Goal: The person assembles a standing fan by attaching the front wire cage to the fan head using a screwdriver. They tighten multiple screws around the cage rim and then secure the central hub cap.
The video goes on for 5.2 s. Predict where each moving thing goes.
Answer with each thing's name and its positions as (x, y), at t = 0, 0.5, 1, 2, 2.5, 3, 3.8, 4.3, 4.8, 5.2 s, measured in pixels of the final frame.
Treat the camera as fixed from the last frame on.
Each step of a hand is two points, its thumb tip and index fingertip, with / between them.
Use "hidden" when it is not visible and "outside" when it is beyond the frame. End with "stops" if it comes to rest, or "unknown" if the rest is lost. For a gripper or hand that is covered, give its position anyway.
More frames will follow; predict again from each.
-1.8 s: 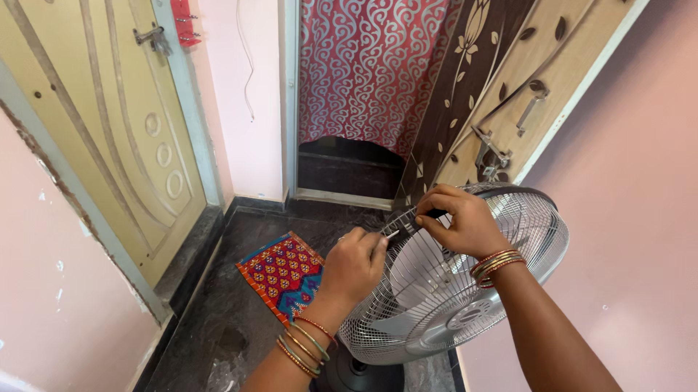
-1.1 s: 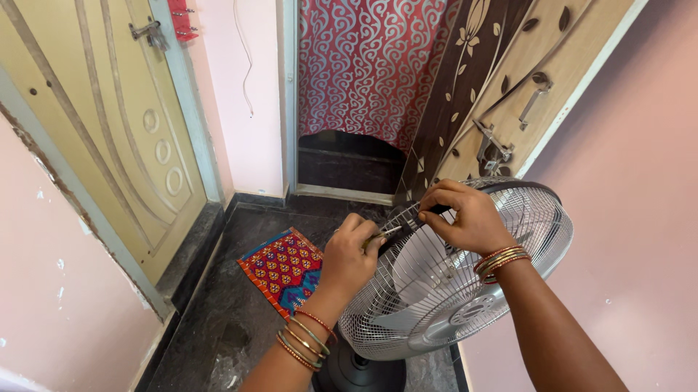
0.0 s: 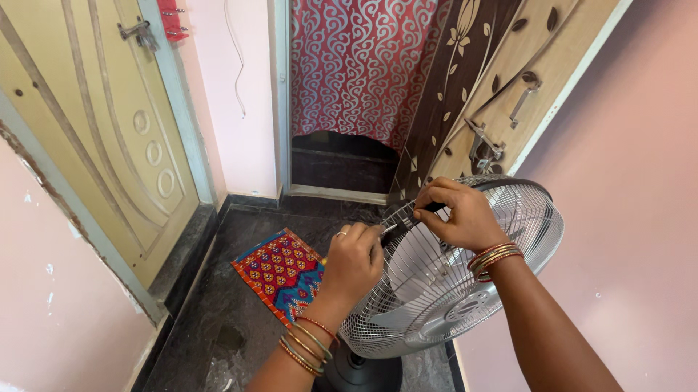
yellow-handled screwdriver: (382, 232) (383, 232) (379, 226) (380, 231) (378, 234) (392, 225) (391, 219) (380, 220) (381, 215) (382, 212)
standing fan with wire cage: (450, 269) (451, 267) (451, 269) (448, 270) (447, 276) (430, 263) (422, 248) (428, 246) (436, 240) (470, 242)
left hand: (378, 242)/(382, 228) (376, 241)/(383, 230) (389, 229)/(388, 223) (382, 235)/(387, 224) (379, 241)/(387, 226) (386, 240)/(394, 220) (389, 235)/(389, 215) (378, 231)/(380, 214) stops
right hand: (417, 217)/(421, 208) (417, 215)/(421, 208) (413, 217)/(419, 210) (409, 216)/(414, 208) (411, 215)/(417, 207) (423, 215)/(420, 202) (449, 196)/(450, 183) (460, 189)/(463, 178) (470, 186)/(478, 176) (523, 185)/(522, 169)

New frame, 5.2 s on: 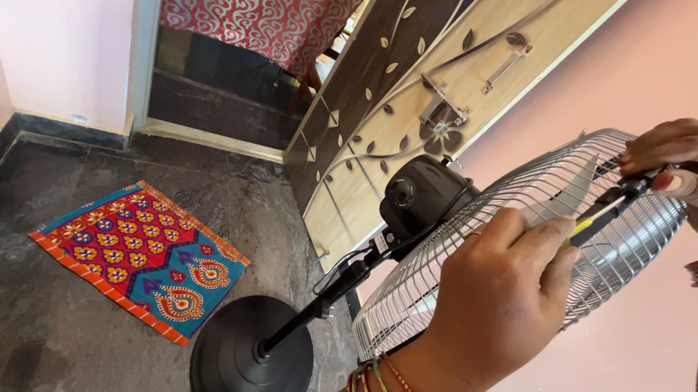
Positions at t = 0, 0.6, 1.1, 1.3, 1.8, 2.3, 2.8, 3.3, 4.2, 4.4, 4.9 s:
yellow-handled screwdriver: (578, 228) (585, 224) (579, 225) (574, 224) (582, 222) (590, 219) (595, 209) (609, 208) (597, 197) (591, 200) (624, 197)
left hand: (573, 257)/(565, 226) (577, 250)/(570, 230) (574, 242)/(572, 234) (568, 229)/(563, 228) (583, 243)/(570, 243) (588, 244)/(586, 213) (586, 245)/(581, 211) (580, 263)/(595, 205) (581, 246)/(571, 210) (577, 251)/(572, 214) (608, 238)/(586, 198)
right hand: (653, 190)/(625, 166) (652, 187)/(625, 172) (648, 182)/(624, 170) (649, 181)/(627, 170) (665, 190)/(642, 173) outside/(673, 153) outside/(683, 152) (695, 169)/(657, 149) (662, 164)/(639, 141) (658, 164)/(638, 141) (653, 179)/(637, 152)

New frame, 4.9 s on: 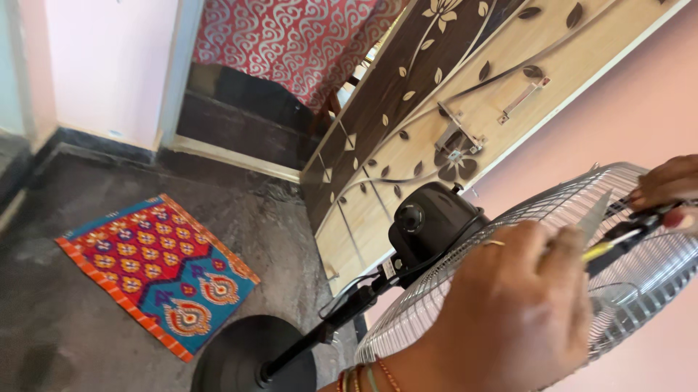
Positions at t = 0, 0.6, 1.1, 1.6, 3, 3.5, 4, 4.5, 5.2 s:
yellow-handled screwdriver: (595, 252) (631, 268) (625, 285) (631, 276) (651, 291) (656, 298) (670, 298) (660, 286) (677, 298)
standing fan with wire cage: (529, 274) (643, 284) outside outside outside outside outside outside outside
left hand: (584, 287)/(565, 250) (632, 286)/(607, 269) (625, 294)/(595, 288) (636, 292)/(606, 284) (661, 305)/(641, 290) (669, 304)/(642, 298) (692, 308)/(658, 285) (676, 303)/(637, 284) (690, 315)/(669, 289)
right hand: (641, 223)/(625, 198) (674, 242)/(655, 216) outside/(681, 217) outside outside outside outside outside outside

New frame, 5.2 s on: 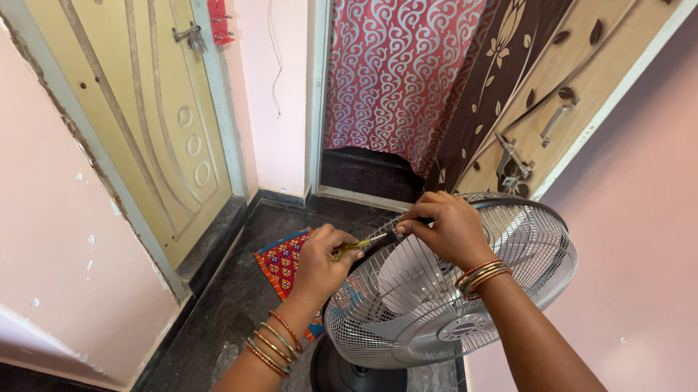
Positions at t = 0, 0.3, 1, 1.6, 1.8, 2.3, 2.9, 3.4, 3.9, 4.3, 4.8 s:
left hand: (363, 254)/(356, 243) (362, 253)/(356, 242) (359, 248)/(359, 243) (360, 251)/(357, 244) (360, 250)/(356, 244) (359, 245)/(357, 248) (360, 247)/(358, 258) (363, 251)/(357, 252) (368, 258)/(356, 254) (366, 255)/(360, 244) (362, 247)/(361, 243)

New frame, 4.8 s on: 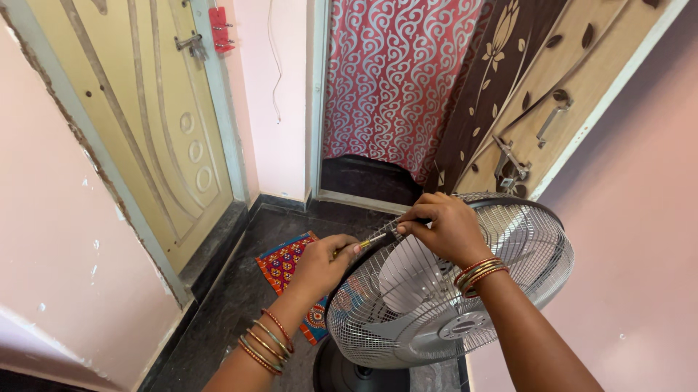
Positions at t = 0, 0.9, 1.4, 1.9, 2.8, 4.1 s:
yellow-handled screwdriver: (360, 246) (358, 246) (360, 246) (373, 237) (360, 262) (325, 269)
left hand: (359, 247)/(359, 244) (363, 251)/(354, 248) (359, 253)/(349, 250) (388, 239)/(383, 228) (381, 261)/(356, 267) (341, 265)/(330, 283)
right hand: (396, 230)/(405, 224) (397, 231)/(404, 225) (395, 230)/(403, 225) (400, 230)/(398, 223) (519, 207)/(519, 200) (580, 246)/(560, 248)

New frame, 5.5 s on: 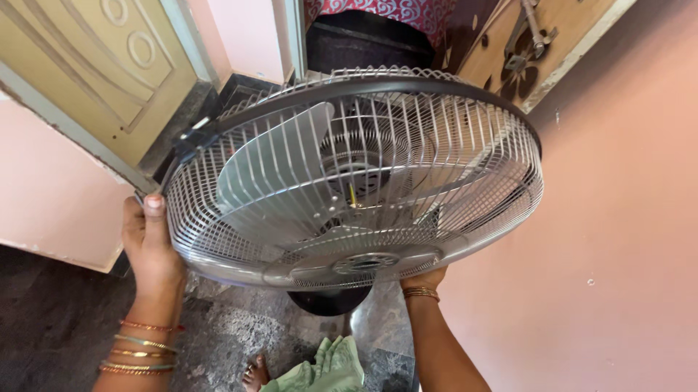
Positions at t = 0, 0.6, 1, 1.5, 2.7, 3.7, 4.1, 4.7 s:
yellow-handled screwdriver: (140, 200) (191, 244) (215, 264) (239, 283) (246, 292) (247, 299) (198, 260) (188, 242)
standing fan with wire cage: (352, 185) (379, 182) (392, 181) (405, 180) (406, 176) (402, 191) (392, 186) (384, 186)
left hand: (151, 197)/(161, 211) (167, 222)/(168, 217) (172, 229)/(183, 225) (236, 253)/(246, 260) (247, 254)/(254, 248) (238, 260)/(259, 258) (209, 244)/(212, 236) (210, 247)/(223, 230)
right hand: (447, 249)/(432, 234) (427, 269)/(408, 242) (408, 266)/(383, 250) (399, 270)/(377, 255) (356, 262)/(340, 244) (380, 266)/(362, 249) (443, 271)/(426, 245) (518, 236)/(496, 210)

